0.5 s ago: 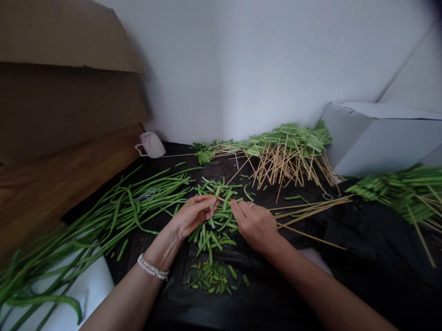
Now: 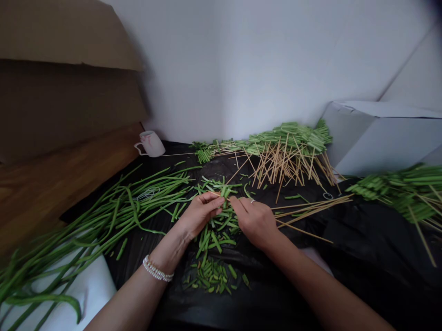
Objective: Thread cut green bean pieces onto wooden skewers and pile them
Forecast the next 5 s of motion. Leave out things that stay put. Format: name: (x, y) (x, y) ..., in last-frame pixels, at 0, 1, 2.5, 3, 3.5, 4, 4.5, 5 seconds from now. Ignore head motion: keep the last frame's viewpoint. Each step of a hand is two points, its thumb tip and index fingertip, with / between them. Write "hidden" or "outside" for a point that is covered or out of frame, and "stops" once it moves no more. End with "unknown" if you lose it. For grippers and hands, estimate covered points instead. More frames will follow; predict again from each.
cut green bean piece: hidden hidden (207, 189) (206, 189) (206, 189) (206, 190) (207, 194) (223, 197)
left hand: (224, 199)/(222, 200) (211, 191)/(213, 189) (207, 190)/(208, 187) (207, 191)/(207, 186) (207, 192)/(205, 187) (207, 193)/(205, 187) (208, 196)/(207, 192) (223, 202)/(221, 199)

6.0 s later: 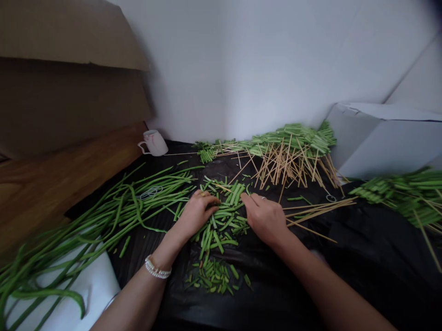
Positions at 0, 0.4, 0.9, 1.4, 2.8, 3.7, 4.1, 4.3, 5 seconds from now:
left hand: (220, 208)/(224, 206) (219, 200)/(223, 199) (191, 193)/(190, 196) (187, 208)/(184, 208) (219, 188)/(217, 189) (218, 181)/(218, 179) (217, 184)/(219, 180) stops

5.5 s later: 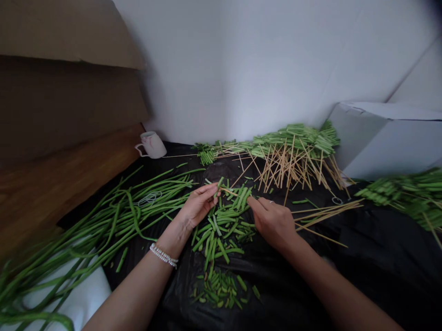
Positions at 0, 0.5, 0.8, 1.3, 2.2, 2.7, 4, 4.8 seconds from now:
cut green bean piece: (219, 186) (219, 188) (220, 189) (219, 193) (235, 195) (236, 193) (241, 191) (240, 192)
left hand: (218, 189)/(218, 185) (220, 191)/(218, 186) (220, 191)/(219, 187) (223, 193)/(221, 192) (236, 200)/(234, 198) (232, 199)/(233, 196) (230, 205)/(232, 197) (231, 205)/(230, 199)

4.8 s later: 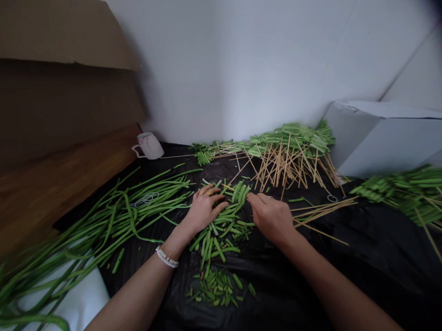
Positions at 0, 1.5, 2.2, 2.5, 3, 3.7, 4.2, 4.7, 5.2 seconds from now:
wooden skewer with green bean pieces: (247, 195) (245, 197) (244, 198) (244, 198) (244, 199) (243, 200) (243, 200) (242, 201) (241, 204)
cut green bean piece: hidden (216, 184) (216, 185) (217, 185) (217, 188) (218, 190) (218, 190) (219, 191) (227, 198)
left hand: (227, 204)/(226, 199) (218, 187)/(220, 185) (217, 190)/(215, 185) (218, 191)/(215, 187) (218, 191)/(218, 189) (221, 192)/(220, 192) (221, 193)/(221, 192) (222, 194)/(221, 193) (227, 197)/(226, 197)
right hand: (254, 201)/(247, 197) (253, 204)/(245, 198) (253, 204)/(246, 200) (252, 206)/(245, 203) (251, 206)/(244, 203) (254, 208)/(244, 205) (253, 208)/(244, 206) (251, 208)/(244, 209) (248, 209)/(243, 211)

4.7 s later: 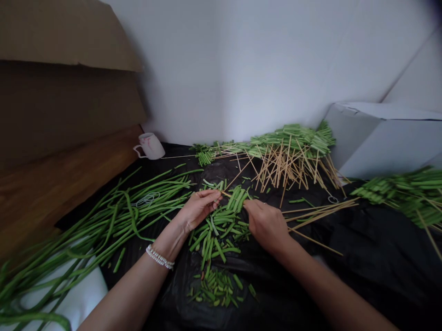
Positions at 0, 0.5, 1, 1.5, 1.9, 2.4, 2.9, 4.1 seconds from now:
wooden skewer with green bean pieces: (242, 202) (241, 205) (242, 199) (249, 193) stops
cut green bean piece: (220, 192) (228, 198) (228, 195) (235, 186) stops
left hand: (222, 195)/(222, 194) (227, 198)/(226, 198) (230, 201)/(227, 196) (232, 221)/(230, 214) (222, 203)/(225, 201) (221, 196)/(221, 192) (231, 211)/(231, 210) (219, 191)/(217, 190)
right hand: (251, 209)/(245, 210) (249, 210)/(243, 212) (251, 206)/(243, 202) (258, 200)/(250, 194) stops

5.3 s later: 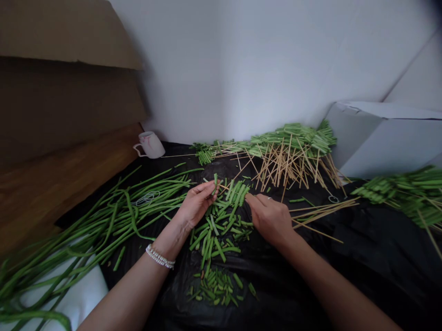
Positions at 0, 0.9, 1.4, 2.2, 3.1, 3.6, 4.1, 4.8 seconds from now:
cut green bean piece: (215, 184) (216, 184) (217, 184) (218, 186) (219, 189) (220, 189) (225, 192) (235, 185)
left hand: (216, 187)/(217, 182) (216, 187)/(215, 183) (218, 188)/(216, 184) (219, 190)/(218, 188) (222, 191)/(220, 191) (223, 193)/(221, 193) (226, 193)/(227, 194) (228, 199)/(226, 194)
right hand: (254, 203)/(246, 197) (253, 203)/(246, 199) (252, 205)/(245, 201) (252, 206)/(244, 204) (251, 207)/(245, 209) (252, 208)/(245, 210) (250, 205)/(244, 205) (257, 199)/(250, 194)

